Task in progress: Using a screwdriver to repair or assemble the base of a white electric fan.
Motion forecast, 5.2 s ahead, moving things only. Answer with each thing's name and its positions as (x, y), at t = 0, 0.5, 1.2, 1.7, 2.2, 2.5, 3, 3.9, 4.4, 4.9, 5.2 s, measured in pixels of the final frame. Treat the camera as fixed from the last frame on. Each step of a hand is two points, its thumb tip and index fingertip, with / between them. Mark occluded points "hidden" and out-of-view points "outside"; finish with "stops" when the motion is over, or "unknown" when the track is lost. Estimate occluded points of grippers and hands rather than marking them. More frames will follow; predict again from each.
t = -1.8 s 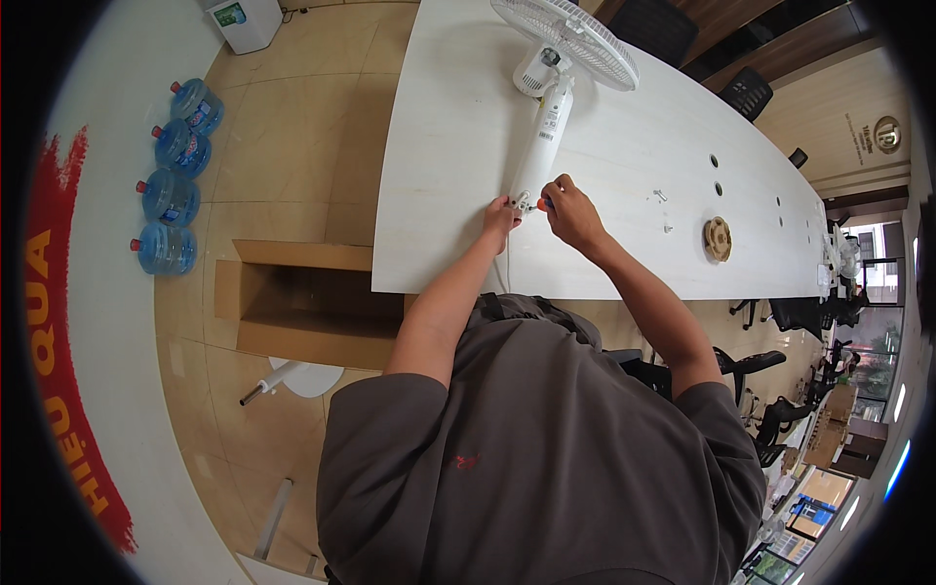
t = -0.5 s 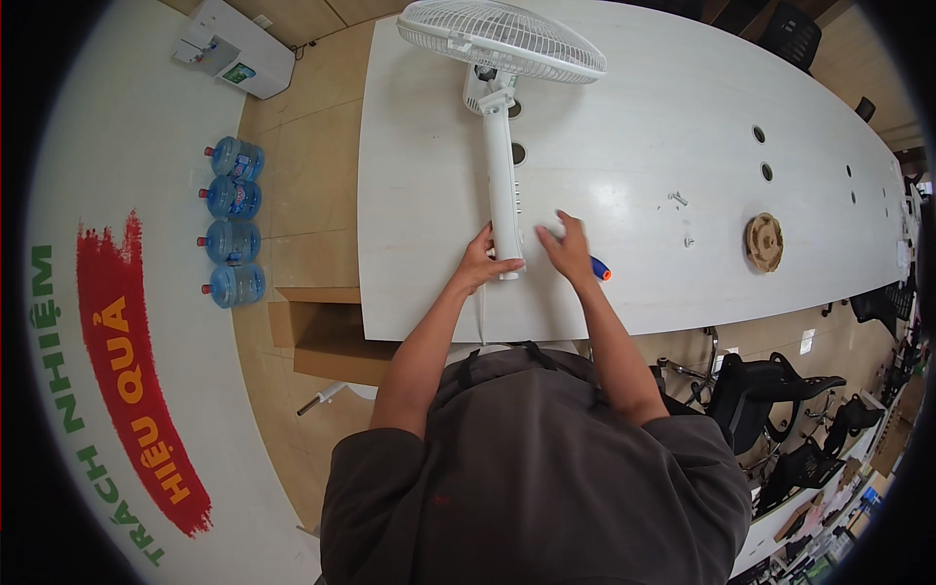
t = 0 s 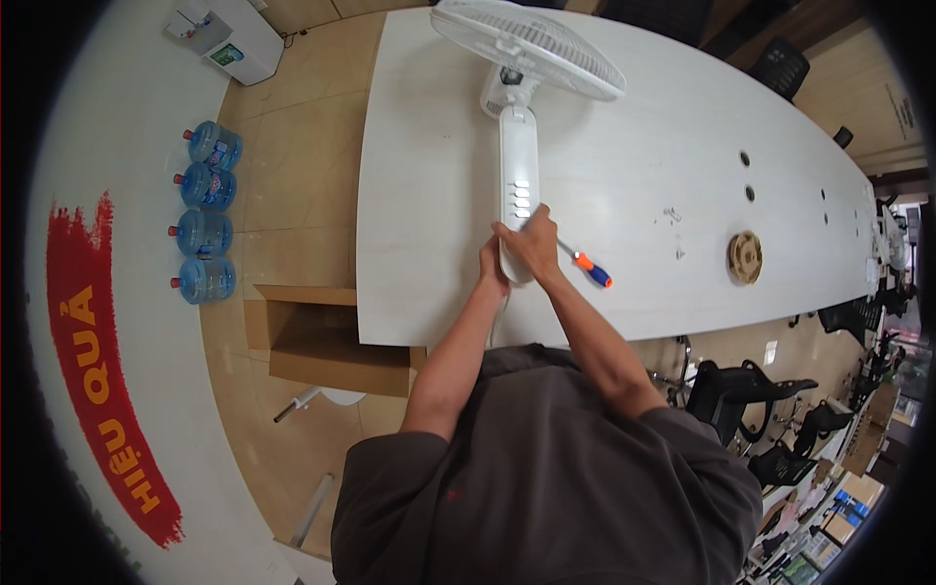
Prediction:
orange and blue screwdriver: (584, 263) (584, 263) (584, 263) (586, 257) (563, 294) (554, 289) (551, 288) (546, 283) (549, 278) stops
left hand: (496, 229)/(516, 228) (506, 245)/(523, 240) (515, 254)/(511, 256) (507, 262)/(501, 254) (524, 277)/(525, 249) (530, 277)/(532, 248) stops
right hand: (498, 229)/(531, 220) (502, 229)/(539, 220) (537, 214)/(528, 221) (590, 272)/(600, 255) (573, 307)/(583, 295) (564, 300)/(570, 289) (560, 295)/(568, 286) (551, 284)/(564, 272) (556, 276)/(570, 262) (541, 272)/(554, 251) (541, 272)/(554, 251)

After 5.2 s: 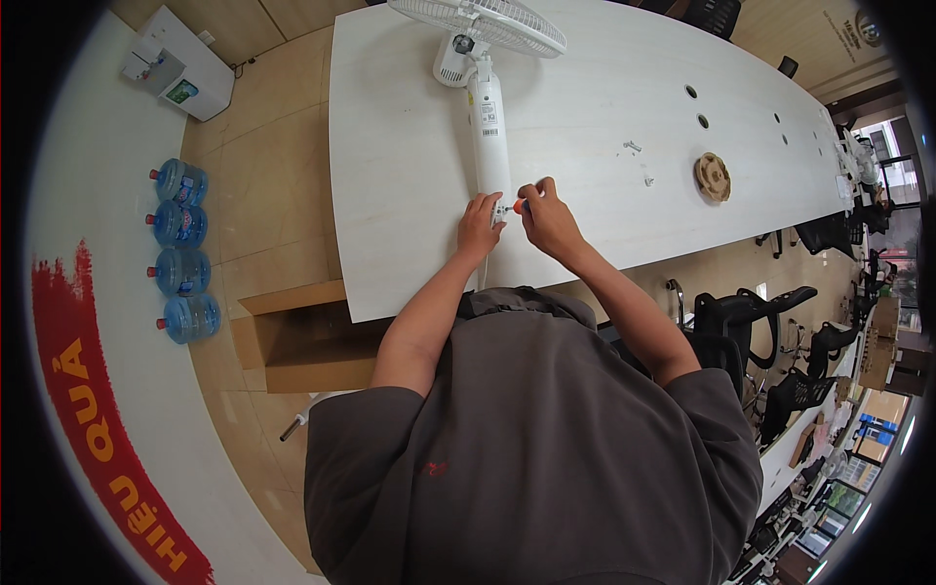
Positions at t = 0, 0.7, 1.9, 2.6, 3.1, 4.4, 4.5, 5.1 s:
right hand: (517, 213)/(525, 191) (527, 208)/(530, 193) (527, 227)/(526, 211) (529, 220)/(528, 200) (519, 218)/(530, 192) stops

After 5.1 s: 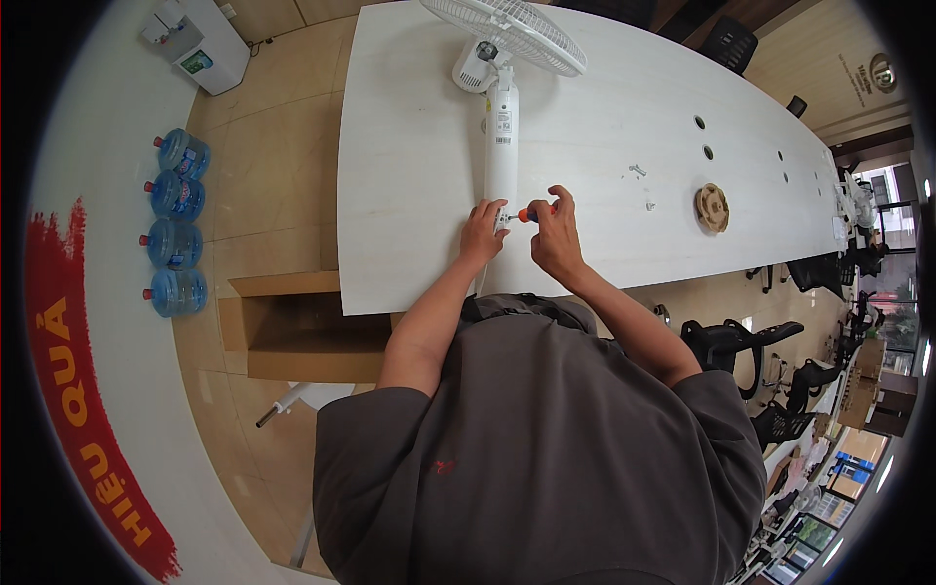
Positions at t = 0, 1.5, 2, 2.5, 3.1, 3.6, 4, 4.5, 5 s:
white electric fan: (503, 99) (498, 97) (489, 99) (488, 98) (489, 99) (491, 99) (485, 100) (484, 102) (471, 105)
orange and blue screwdriver: (524, 215) (587, 212) (621, 220) (632, 218) (592, 235) (521, 210) (570, 206) (533, 174) (586, 177)
left hand: (506, 233)/(504, 203) (498, 234)/(495, 205) (482, 239)/(479, 209) (480, 238)/(477, 209) (483, 237)/(479, 207) (482, 238)/(478, 207) (477, 240)/(471, 208) (475, 245)/(468, 212) (467, 251)/(457, 220)
right hand: (539, 222)/(535, 202) (603, 218)/(609, 210) (633, 230)/(635, 231) (641, 230)/(642, 234) (609, 248)/(608, 248) (539, 217)/(539, 219) (584, 220)/(580, 220) (518, 187)/(526, 188) (585, 193)/(588, 187)

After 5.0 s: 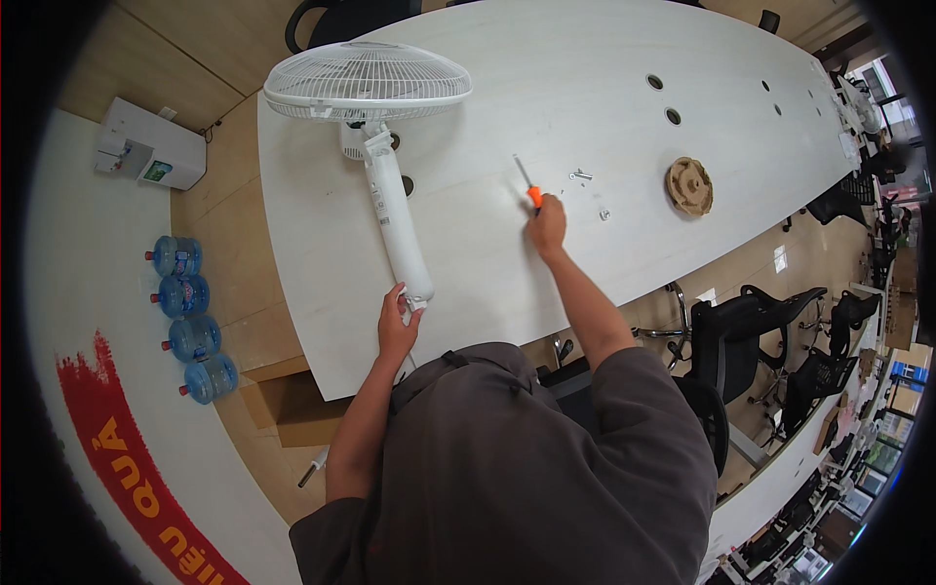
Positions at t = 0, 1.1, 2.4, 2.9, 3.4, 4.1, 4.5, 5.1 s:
white electric fan: (382, 164) (401, 156) (409, 191) (408, 217) (406, 212) (397, 190) (399, 185) (410, 178)
orange and blue screwdriver: (534, 193) (472, 251) (462, 348) (434, 347) (419, 341) (411, 328) (401, 324) (417, 314)
left hand: (420, 313)/(402, 286) (446, 262)/(442, 256) (425, 296)/(449, 279) (399, 301)/(436, 294) (397, 295)/(427, 289) (402, 284)/(400, 279) (394, 276)/(379, 254) (422, 270)/(419, 240)
right hand: (537, 211)/(538, 204) (454, 271)/(466, 262) (474, 368)/(479, 348) (451, 362)/(449, 348) (438, 347)/(431, 339) (423, 337)/(418, 324) (416, 330)/(404, 327) (421, 318)/(430, 300)

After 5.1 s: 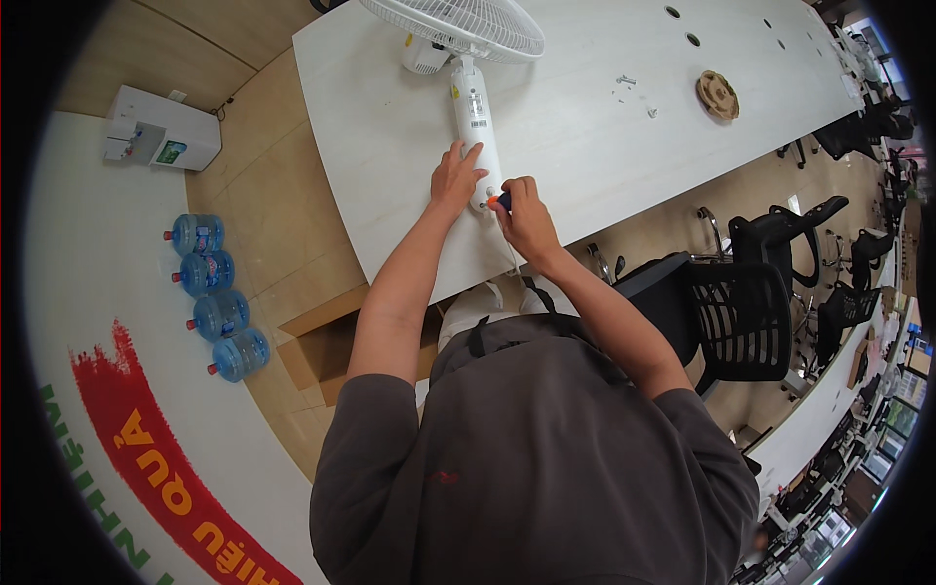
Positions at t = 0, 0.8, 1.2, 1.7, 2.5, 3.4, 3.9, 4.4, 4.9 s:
white electric fan: (468, 85) (485, 122) (492, 132) (495, 132) (492, 119) (499, 116) stops
orange and blue screwdriver: (493, 202) (526, 222) (536, 226) (538, 225) (529, 218) (535, 214) (538, 212) stops
left hand: (484, 172)/(479, 144) (512, 200)/(500, 172) (520, 203)/(508, 175) (526, 204)/(527, 168) (526, 197)/(527, 163) (535, 189)/(535, 154) stops
right hand: (497, 206)/(506, 185) (530, 229)/(529, 212) (546, 235)/(544, 216) (551, 235)/(547, 216) (529, 226)/(529, 207) (529, 224)/(525, 212) (544, 217)/(551, 203) (550, 210)/(554, 197) (544, 212)/(547, 196)

